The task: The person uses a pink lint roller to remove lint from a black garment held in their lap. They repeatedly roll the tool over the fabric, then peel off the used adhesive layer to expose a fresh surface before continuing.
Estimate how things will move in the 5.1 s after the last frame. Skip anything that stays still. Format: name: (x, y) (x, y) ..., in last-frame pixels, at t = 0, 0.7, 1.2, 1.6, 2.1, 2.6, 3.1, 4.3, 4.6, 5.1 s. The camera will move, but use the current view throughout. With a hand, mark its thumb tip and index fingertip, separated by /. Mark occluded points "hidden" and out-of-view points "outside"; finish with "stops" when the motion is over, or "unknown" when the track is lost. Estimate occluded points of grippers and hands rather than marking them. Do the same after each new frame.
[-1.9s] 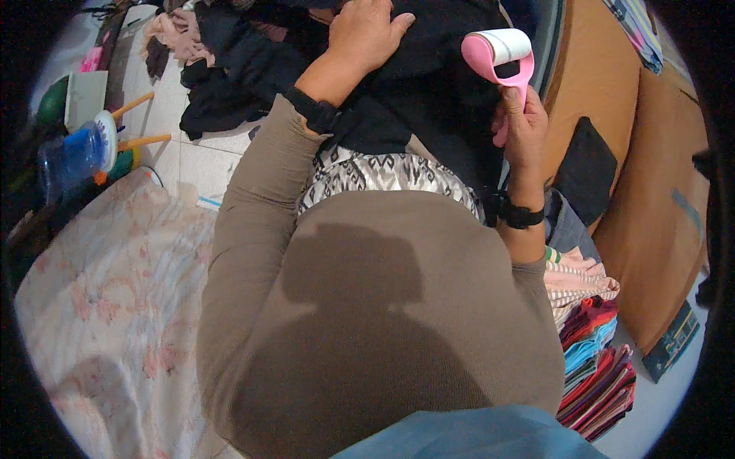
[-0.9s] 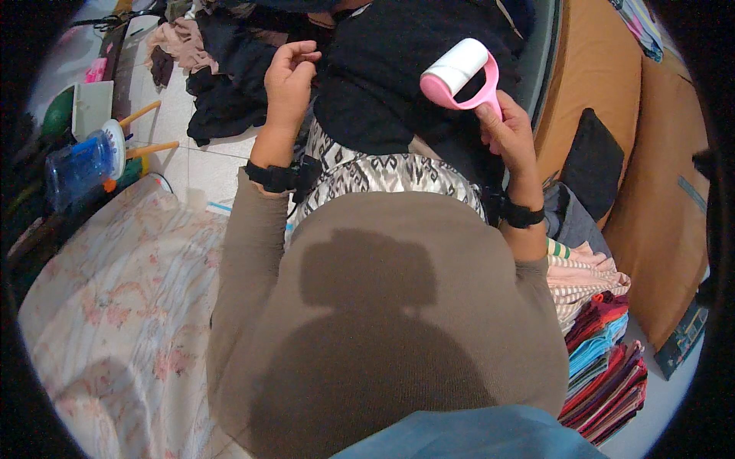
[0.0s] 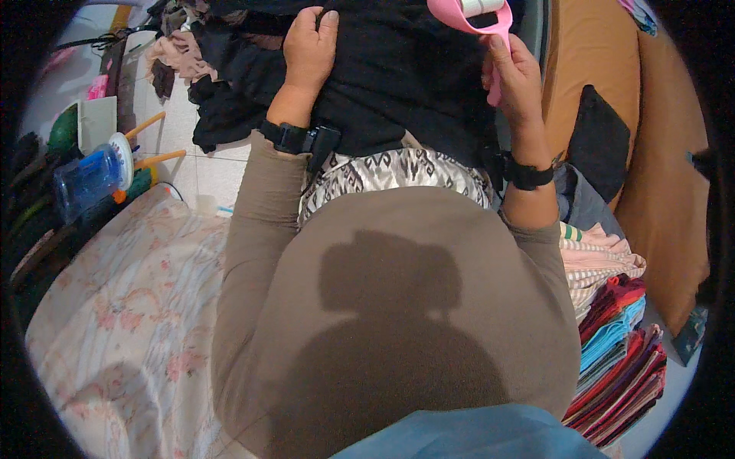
pink lint roller: (480, 21) (435, 70) (504, 98) (353, 27) (509, 116) (399, 27) (367, 20) (561, 93) (582, 86) (510, 106)
black garment with beige lining: (404, 71) (402, 72) (409, 69) (400, 79) (411, 68) (392, 74) (385, 78) (411, 68) (411, 65) (405, 74)
left hand: (333, 14)/(320, 9) (321, 17)/(325, 17) (325, 17)/(328, 18) (319, 19)/(324, 19) (324, 18)/(328, 19) (326, 33)/(321, 23) (334, 40)/(334, 27) (337, 34)/(320, 14) (488, 120)/(510, 108) (479, 175)/(488, 163)
right hand: (490, 37)/(480, 43) (449, 88)/(460, 80) (517, 122)/(528, 119) (374, 45)/(389, 35) (521, 138)/(536, 135) (419, 59)/(434, 51) (392, 42)/(409, 35) (570, 124)/(568, 120) (585, 110)/(576, 110) (523, 129)/(528, 117)

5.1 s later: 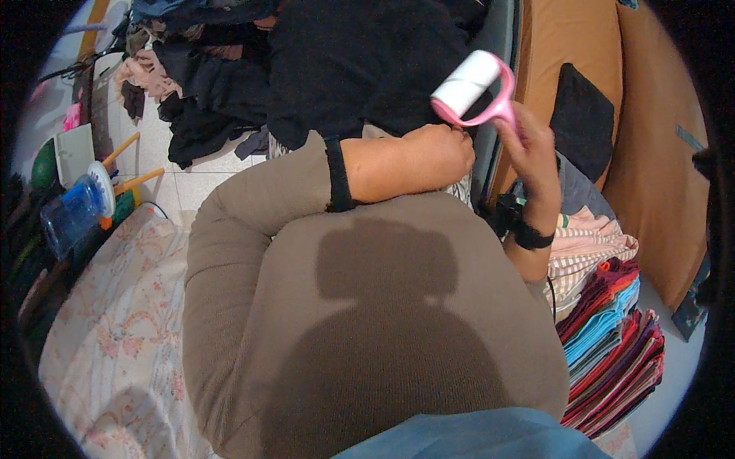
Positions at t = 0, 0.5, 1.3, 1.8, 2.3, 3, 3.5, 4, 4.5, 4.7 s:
pink lint roller: (478, 93) (476, 92) (554, 85) (538, 76) (523, 78) (487, 67) (437, 88) (400, 51) (393, 77) (361, 43)
black garment with beige lining: (367, 71) (360, 57) (366, 56) (383, 64) (389, 66) (363, 60) (359, 60) (353, 73) stops
left hand: (451, 168)/(460, 155) (444, 157)/(448, 153) (451, 155)/(469, 158) (299, 43)/(278, 14) (407, 44)/(411, 32) (141, 4)/outside outside (285, 6)/outside (290, 9)/outside (292, 9)/outside
right hand: (493, 116)/(499, 102) (482, 116)/(485, 103) (564, 110)/(557, 103) (543, 100)/(533, 92) (531, 100)/(522, 93) (495, 97)/(495, 90) (463, 114)/(462, 96) (424, 78)/(427, 62) (411, 96)/(424, 91) (388, 69)/(403, 64)

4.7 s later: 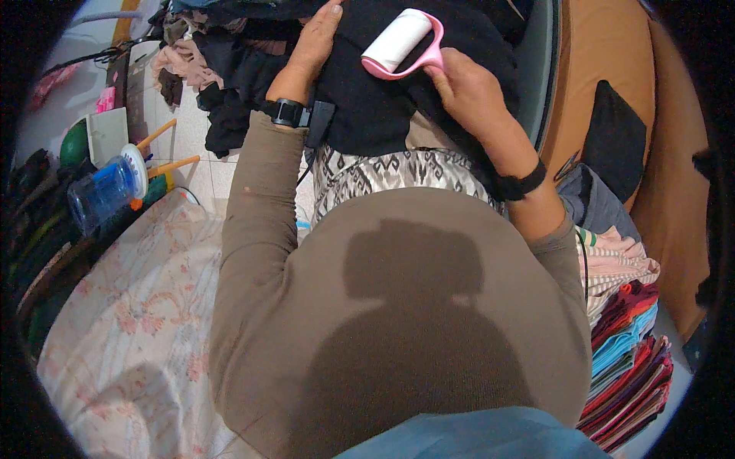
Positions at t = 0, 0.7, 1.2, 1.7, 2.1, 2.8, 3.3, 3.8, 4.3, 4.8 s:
pink lint roller: (407, 47) (430, 17) (448, 52) (519, 36) outside outside outside (447, 55) (580, 77) (613, 101)
black garment with beige lining: (400, 78) (413, 71) (408, 75) (414, 64) (404, 68) (401, 65) (410, 68) (404, 66) (421, 65) (483, 73)
left hand: (338, 8)/outside (332, 11)/(343, 2) (332, 14)/(344, 6) (326, 21)/(332, 11) (329, 35)/(330, 25) (328, 36)/(334, 24) (328, 35)/(334, 23) (324, 39)/(333, 25) (323, 25)/(326, 16) (469, 25)/(493, 16)
right hand: (433, 75)/(447, 71) (450, 39)/(457, 35) (470, 67)/(486, 65) (545, 57)/(544, 53) (421, 10)/(435, 15) (411, 4)/(418, 17) (470, 15)/(474, 22) (471, 72)/(484, 65) (581, 96)/(570, 95) (610, 117)/(600, 114)

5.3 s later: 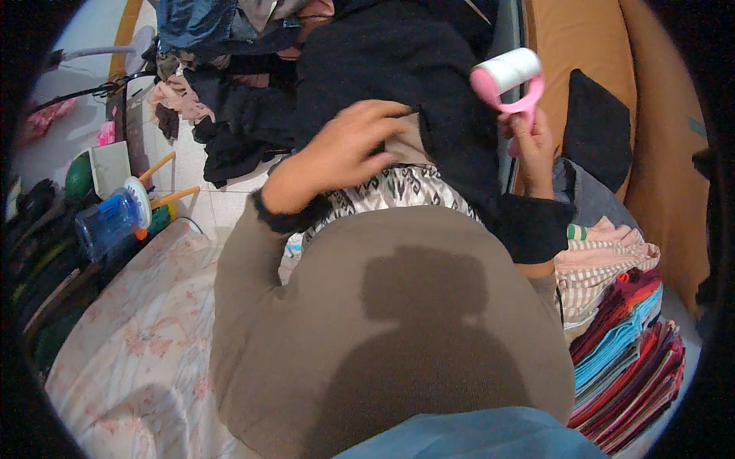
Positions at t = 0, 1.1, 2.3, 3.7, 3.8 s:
pink lint roller: (511, 85) (533, 146) (519, 111) (429, 99) (440, 102)
black garment with beige lining: (396, 75) (388, 80) (392, 83) (368, 84) (367, 85)
left hand: (389, 162)/(407, 133) (279, 156)/(282, 150) (432, 186)/(444, 179) (345, 151)/(339, 138) (344, 151)/(339, 139)
right hand: (518, 114)/(514, 107) (537, 177)/(543, 163) (521, 140)/(523, 138) (440, 113)/(447, 106) (454, 119)/(459, 109)

